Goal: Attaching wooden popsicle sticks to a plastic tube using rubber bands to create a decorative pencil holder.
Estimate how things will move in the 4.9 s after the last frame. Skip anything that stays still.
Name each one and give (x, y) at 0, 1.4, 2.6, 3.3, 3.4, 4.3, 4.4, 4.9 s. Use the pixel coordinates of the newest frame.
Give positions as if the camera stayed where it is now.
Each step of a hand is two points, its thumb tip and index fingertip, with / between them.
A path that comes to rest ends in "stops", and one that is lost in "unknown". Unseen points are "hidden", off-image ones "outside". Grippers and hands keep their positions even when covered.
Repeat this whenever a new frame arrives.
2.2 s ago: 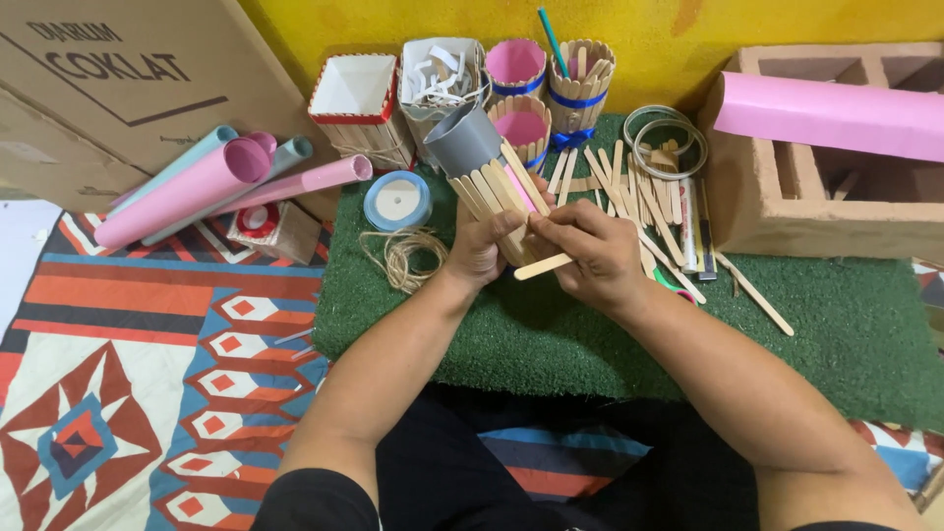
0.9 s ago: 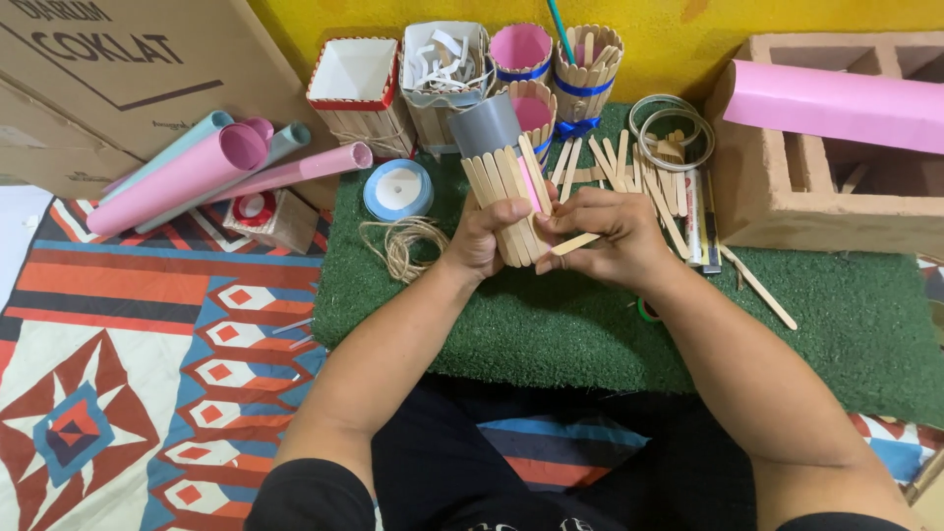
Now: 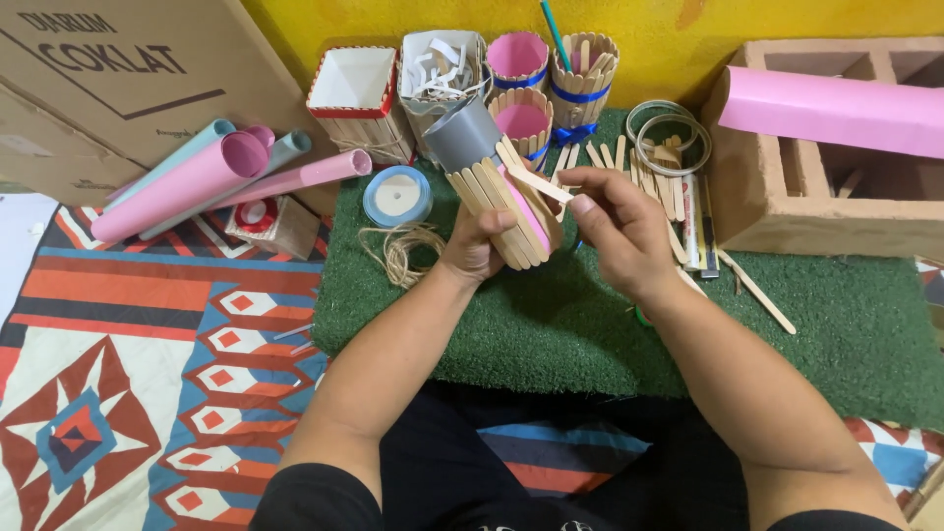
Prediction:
gray tube covered with popsicle sticks: (494, 183) (494, 184) (473, 179) stops
pile of loose popsicle sticks: (640, 180) (640, 180) (635, 194) (606, 181) (600, 184) stops
left hand: (514, 223)/(526, 164) (514, 227)/(527, 166) (491, 211)/(500, 151) (494, 211)/(503, 151) (493, 213)/(504, 153) (498, 214)/(508, 155) stops
right hand: (578, 201)/(560, 176) (529, 234)/(535, 225) (661, 170)/(647, 163) (603, 209)/(606, 202) (606, 202)/(595, 198) (630, 208)/(630, 208) (620, 204)/(613, 202) (619, 212)/(637, 194)

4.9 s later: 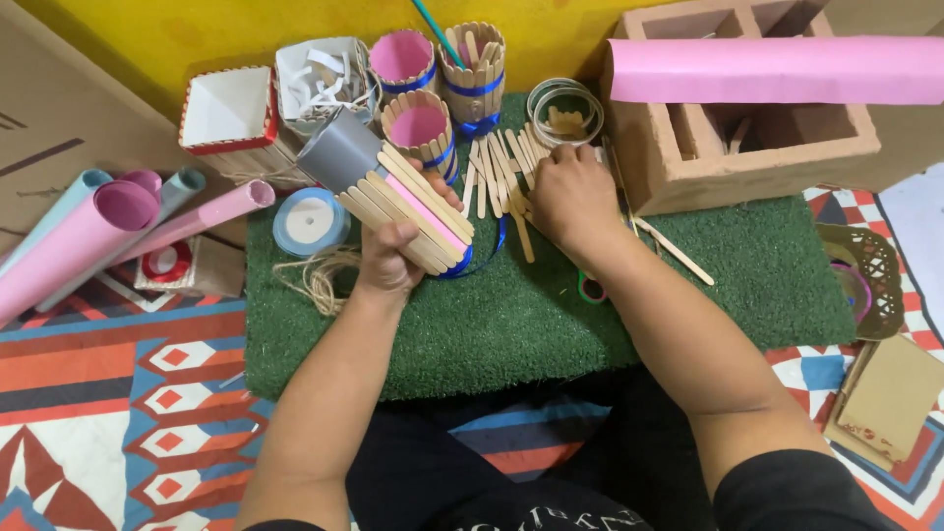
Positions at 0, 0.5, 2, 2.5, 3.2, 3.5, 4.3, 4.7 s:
wooden popsicle stick: hidden hidden hidden hidden (511, 148) (524, 153) (550, 154) (564, 146)
wooden popsicle stick: hidden hidden hidden hidden (514, 140) (530, 131) (532, 125) (542, 118)
pile of loose popsicle sticks: (512, 171) (505, 184) (498, 187) (490, 187) stops
right hand: (540, 194)/(554, 174) (557, 179)/(559, 170) (524, 193)/(524, 185) (576, 163)/(579, 150) (541, 175)/(531, 159) (541, 179)/(528, 155) (542, 161)/(528, 148) (554, 153)/(539, 141)

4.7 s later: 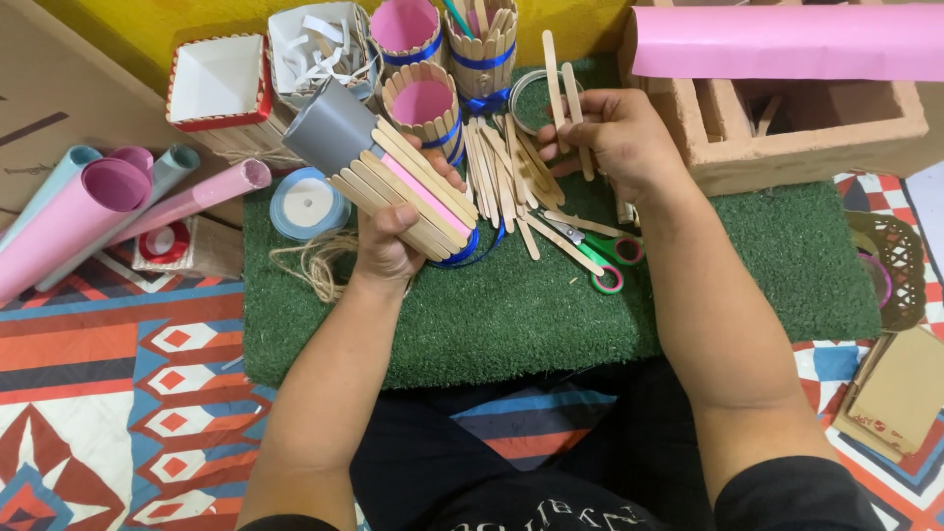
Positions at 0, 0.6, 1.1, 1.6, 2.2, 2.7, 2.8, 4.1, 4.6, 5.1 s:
gray tube covered with popsicle sticks: (381, 171) (381, 173) (392, 183) (395, 195) (400, 179) (387, 178) (387, 179) (395, 186) stops
wooden popsicle stick: (578, 122) (545, 122) (521, 121) (521, 119) (470, 185) (462, 179) (455, 181) (426, 205) stops
wooden popsicle stick: (556, 91) (554, 112) (544, 124) stops
left hand: (410, 208)/(416, 140) (412, 216)/(411, 142) (404, 231)/(431, 154) (394, 248)/(441, 175) (429, 227)/(435, 154) (426, 217)/(422, 149) (436, 219)/(422, 154) (408, 234)/(436, 157) (409, 236)/(438, 156) (420, 233)/(435, 153)
right hand: (567, 130)/(551, 117) (539, 179)/(546, 166) (551, 154)/(556, 150) (549, 145)/(536, 139) (485, 225)/(481, 196) (486, 218)/(482, 206) (478, 223)/(471, 204) (455, 271)/(447, 224) (454, 264)/(446, 239) (452, 256)/(446, 232)

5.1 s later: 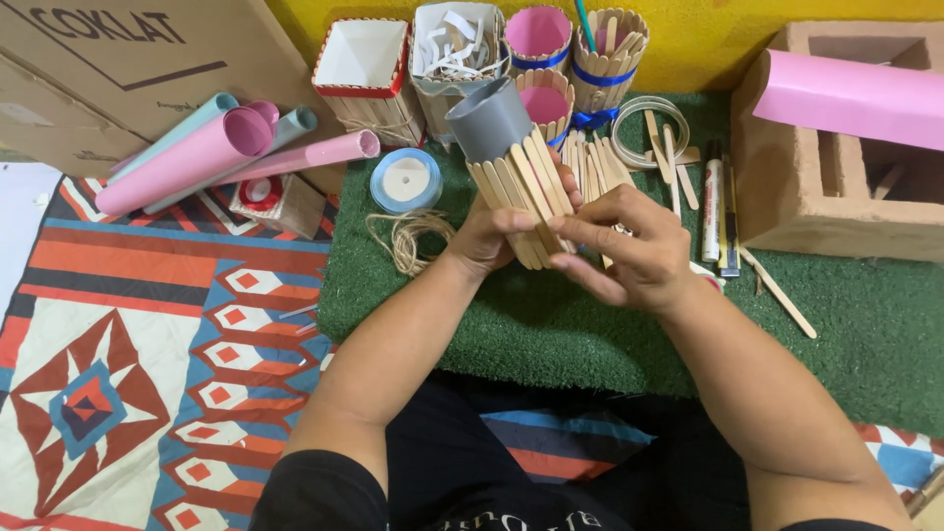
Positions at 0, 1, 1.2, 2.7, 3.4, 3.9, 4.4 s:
gray tube covered with popsicle sticks: (513, 173) (525, 181) (525, 180) (542, 176) stops
left hand: (528, 223)/(557, 151) (552, 234)/(566, 157) (553, 232)/(565, 158) (578, 211)/(558, 174) (576, 220)/(556, 177) (587, 238)/(560, 170) (576, 205)/(563, 174)
right hand: (555, 251)/(557, 226) (562, 213)/(568, 204) (562, 215)/(571, 203) (561, 213)/(587, 184) (556, 218)/(584, 193) (563, 219)/(587, 197) (557, 220)/(579, 204)

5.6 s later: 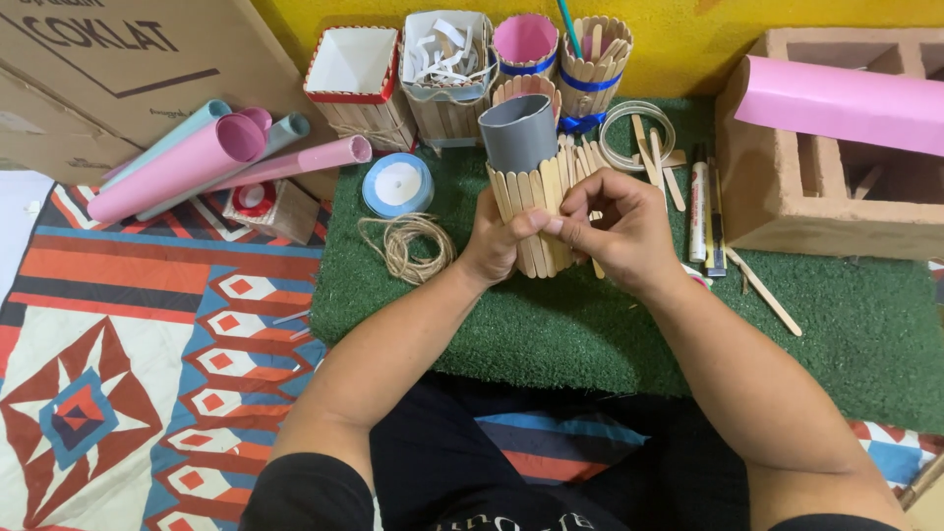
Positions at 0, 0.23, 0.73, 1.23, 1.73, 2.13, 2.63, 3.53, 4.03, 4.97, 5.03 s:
left hand: (555, 217)/(551, 195) (562, 216)/(561, 193) (540, 206)/(549, 173) (529, 193)/(543, 162) (551, 211)/(561, 181) (544, 208)/(560, 179) stops
right hand: (549, 224)/(569, 213) (549, 223)/(571, 210) (539, 224)/(571, 186) (515, 301)/(562, 141) (518, 301)/(550, 150) (518, 296)/(536, 166) (515, 293)/(532, 170) (527, 293)/(561, 136) (528, 292)/(553, 144) stops

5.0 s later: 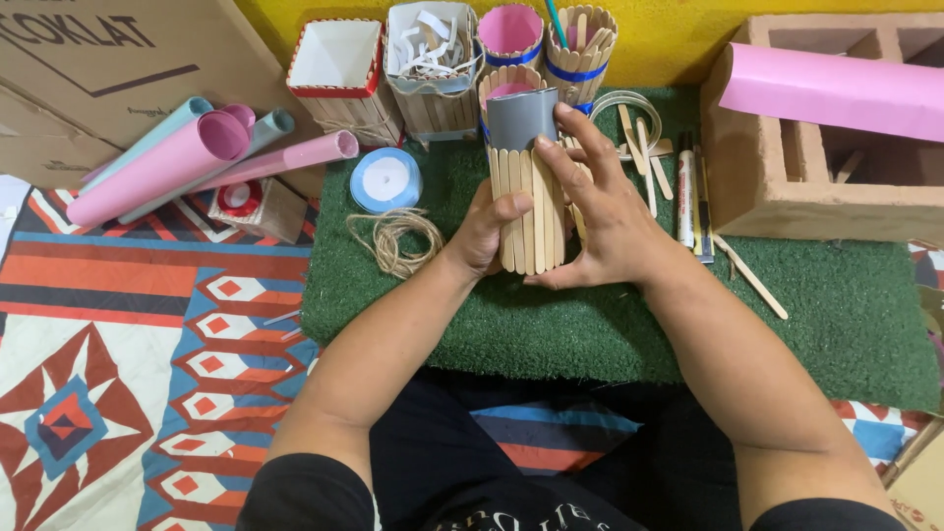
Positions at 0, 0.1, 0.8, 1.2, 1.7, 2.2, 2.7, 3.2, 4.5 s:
gray tube covered with popsicle sticks: (527, 181) (527, 182) (523, 178) (519, 180) (517, 185) (516, 188) (513, 186) (512, 182) (563, 177)
left hand: (529, 199)/(543, 170) (530, 200)/(544, 170) (532, 201)/(547, 171) (539, 211)/(546, 173) (540, 229)/(542, 188) (539, 232)/(539, 192) (537, 232)/(538, 184) (542, 236)/(535, 181) (571, 229)/(548, 165)
right hand: (518, 286)/(533, 138) (518, 286)/(534, 139) (532, 240)/(551, 129) (521, 246)/(541, 129) (524, 258)/(540, 131) (538, 217)/(540, 132) (535, 217)/(541, 136) (543, 214)/(537, 143) (515, 250)/(549, 163)

